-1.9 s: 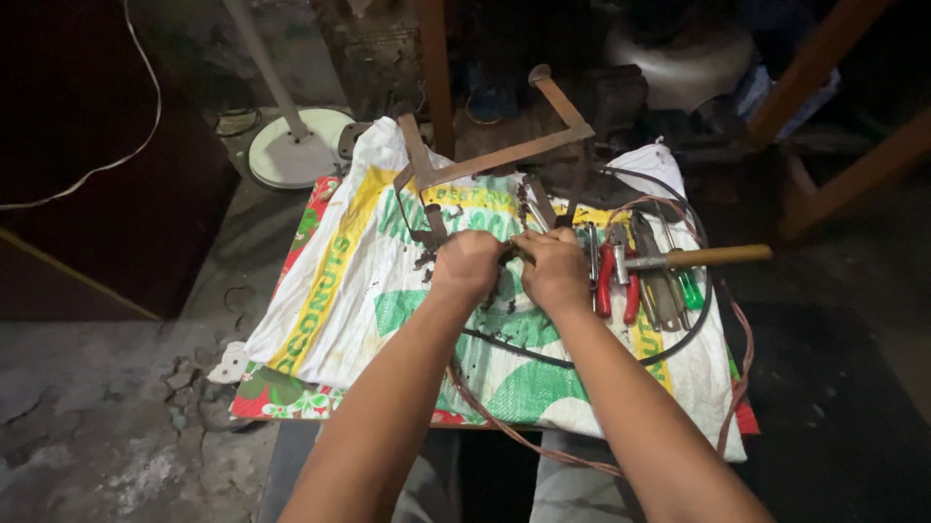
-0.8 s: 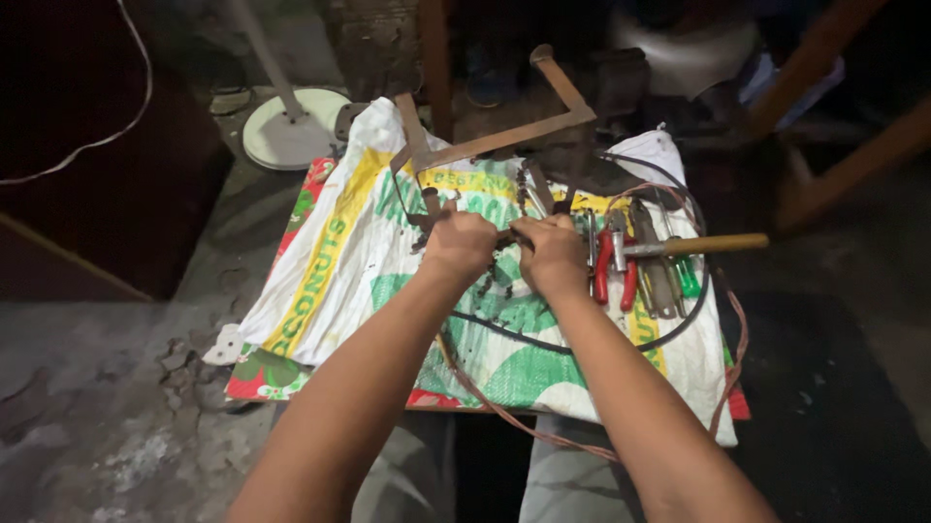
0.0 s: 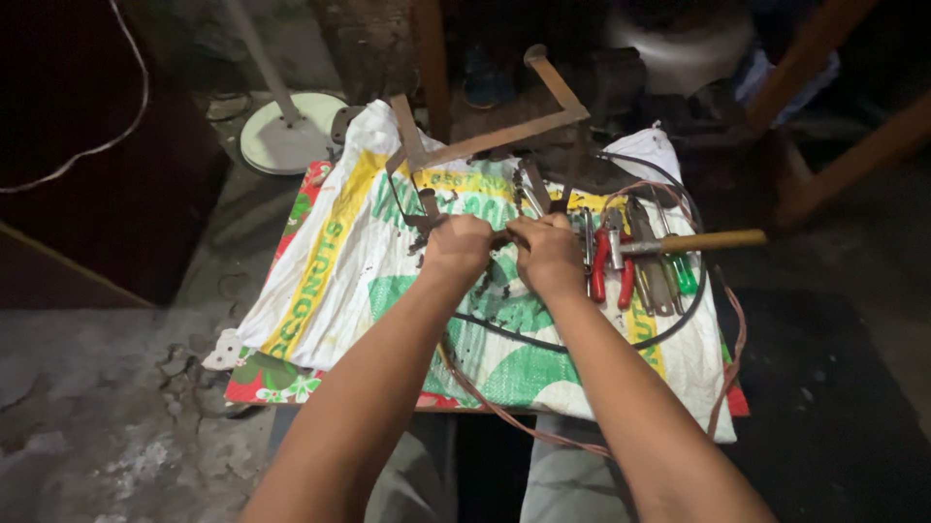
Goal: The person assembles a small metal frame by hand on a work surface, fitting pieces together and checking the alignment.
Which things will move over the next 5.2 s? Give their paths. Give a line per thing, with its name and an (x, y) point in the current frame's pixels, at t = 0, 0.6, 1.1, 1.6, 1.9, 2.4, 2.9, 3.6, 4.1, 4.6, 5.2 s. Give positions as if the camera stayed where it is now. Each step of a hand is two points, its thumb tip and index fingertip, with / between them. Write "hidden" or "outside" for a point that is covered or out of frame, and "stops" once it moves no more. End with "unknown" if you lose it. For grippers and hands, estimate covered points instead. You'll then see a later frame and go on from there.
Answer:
rusty metal frame: (493, 147) (490, 148) (498, 147) (495, 146) (497, 147) (494, 147) (497, 142) (497, 142) (426, 91) (500, 151) (501, 159)
small folded brown sandpaper: hidden hidden hidden hidden hidden (523, 209) (518, 211) (537, 220) (532, 214) (512, 213) (497, 229)
left hand: (480, 240)/(478, 242) (477, 244)/(482, 247) (479, 248)/(477, 251) (471, 253)/(474, 251) (476, 251)/(477, 252) (508, 218)/(520, 206) (508, 216)/(502, 209) (451, 205)/(437, 203) (439, 95)/(424, 105) (529, 140)/(531, 122) (487, 168)/(474, 77)
right hand: (517, 239)/(506, 223) (519, 241)/(507, 224) (520, 241)/(508, 224) (519, 240)/(509, 223) (520, 239)/(509, 221) (510, 238)/(518, 226) (509, 238)/(522, 236) (514, 224)/(530, 222) (523, 218)/(535, 211) (516, 223)/(515, 208) (514, 239)/(517, 236)

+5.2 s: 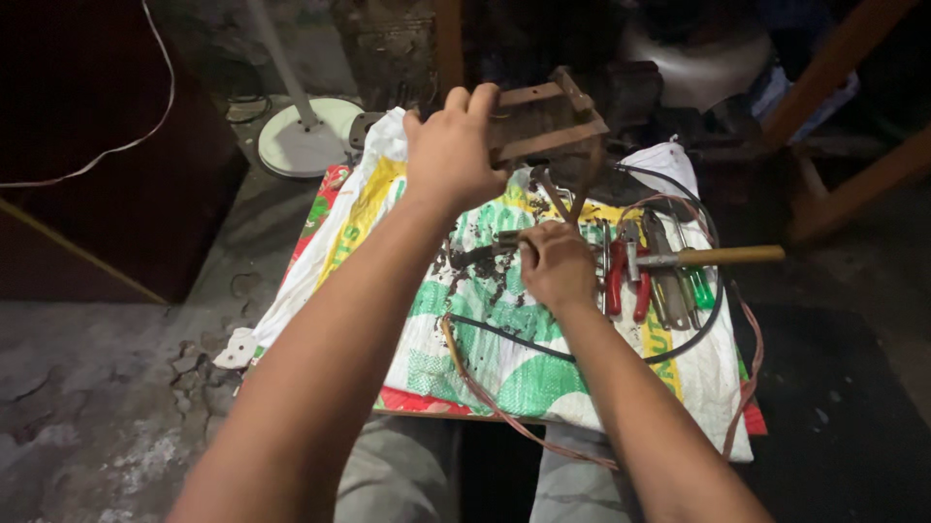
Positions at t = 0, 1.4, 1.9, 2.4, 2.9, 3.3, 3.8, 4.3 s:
left hand: (502, 176)/(491, 87) (482, 167)/(464, 99) (484, 167)/(467, 92) (465, 201)/(458, 190) (448, 188)/(454, 212) stops
right hand: (526, 246)/(529, 244) (525, 256)/(514, 241) (531, 256)/(518, 236) (553, 228)/(566, 239) (534, 261)/(524, 232) (520, 262)/(500, 243) (552, 247)/(542, 231) (549, 237)/(547, 224)

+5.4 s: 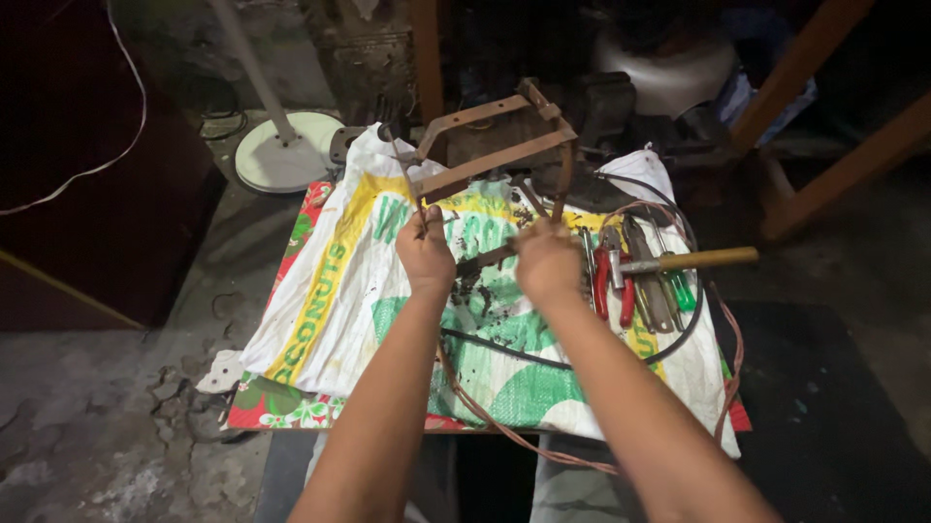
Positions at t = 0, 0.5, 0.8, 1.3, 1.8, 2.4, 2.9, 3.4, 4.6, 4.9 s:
right hand: (535, 255)/(528, 245) (530, 266)/(512, 254) (532, 265)/(536, 253) (544, 254)/(549, 241) (524, 252)/(516, 242) (519, 269)/(513, 243) (526, 251)/(510, 244) (518, 248)/(508, 244) (535, 248)/(520, 238) (546, 251)/(528, 241)

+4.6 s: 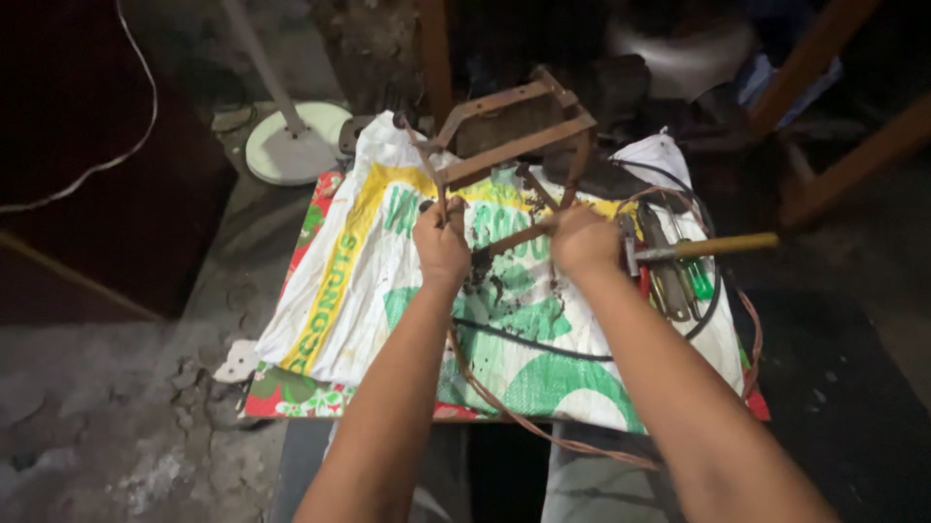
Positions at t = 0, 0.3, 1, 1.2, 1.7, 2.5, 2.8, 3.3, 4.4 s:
rusty metal frame: (505, 166) (506, 164) (505, 166) (505, 166) (500, 166) (501, 168) (499, 170) (502, 166) (489, 142)
small folded brown sandpaper: hidden hidden hidden hidden (493, 264) (512, 255) (521, 252) (484, 249) (551, 214)
left hand: (456, 199)/(461, 214) (456, 196)/(461, 209) (456, 196)/(460, 212) (455, 196)/(458, 212) (453, 196)/(457, 219) (454, 198)/(457, 218) (453, 197)/(457, 218) (453, 198)/(458, 214) (435, 139)/(442, 161)
right hand: (547, 240)/(532, 230) (558, 243)/(540, 233) (536, 273)/(512, 251) (553, 242)/(541, 230) (507, 296)/(493, 283) (578, 256)/(582, 249) (530, 267)/(529, 246) (505, 268)/(492, 251) (560, 223)/(558, 220)

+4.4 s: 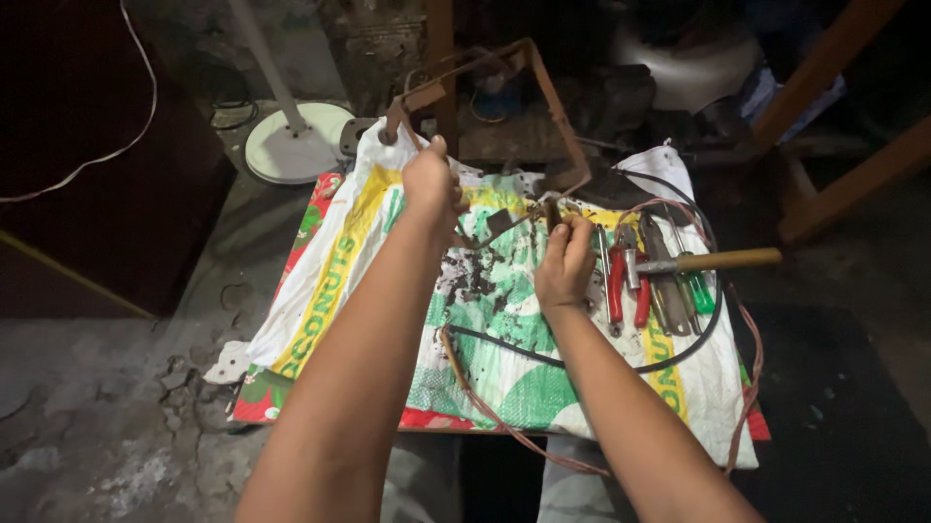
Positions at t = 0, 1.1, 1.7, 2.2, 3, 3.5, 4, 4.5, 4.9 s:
rusty metal frame: (492, 142) (488, 179) (492, 175) (492, 177) (495, 187) (494, 178) stops
small folded brown sandpaper: (553, 216) (503, 221) (505, 222) (503, 227) (561, 305) (507, 222) (501, 223) hidden hidden
left hand: (437, 139)/(444, 161) (452, 184)/(409, 192) stops
right hand: (561, 225)/(560, 222) (507, 217)/(497, 206) (505, 224)/(496, 215) (516, 234)/(500, 223) (573, 305)/(545, 292) (520, 223)/(503, 207) (541, 265)/(491, 214) (534, 285)/(485, 218) (530, 275)/(477, 215)

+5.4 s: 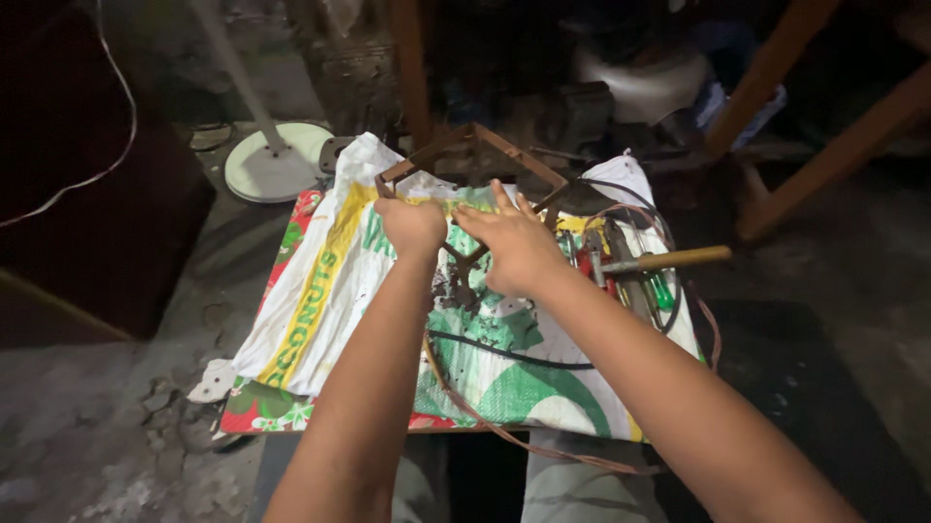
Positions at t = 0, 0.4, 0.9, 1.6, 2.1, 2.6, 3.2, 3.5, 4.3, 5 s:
small folded brown sandpaper: hidden hidden hidden hidden hidden hidden hidden hidden (520, 221) (472, 238)
right hand: (499, 274)/(452, 209) (505, 270)/(455, 212) (504, 270)/(458, 211) (508, 283)/(462, 211) (504, 276)/(452, 212) (505, 270)/(447, 216) (497, 267)/(445, 219) (518, 290)/(470, 232) (525, 230)/(509, 209) (479, 240)/(472, 233)

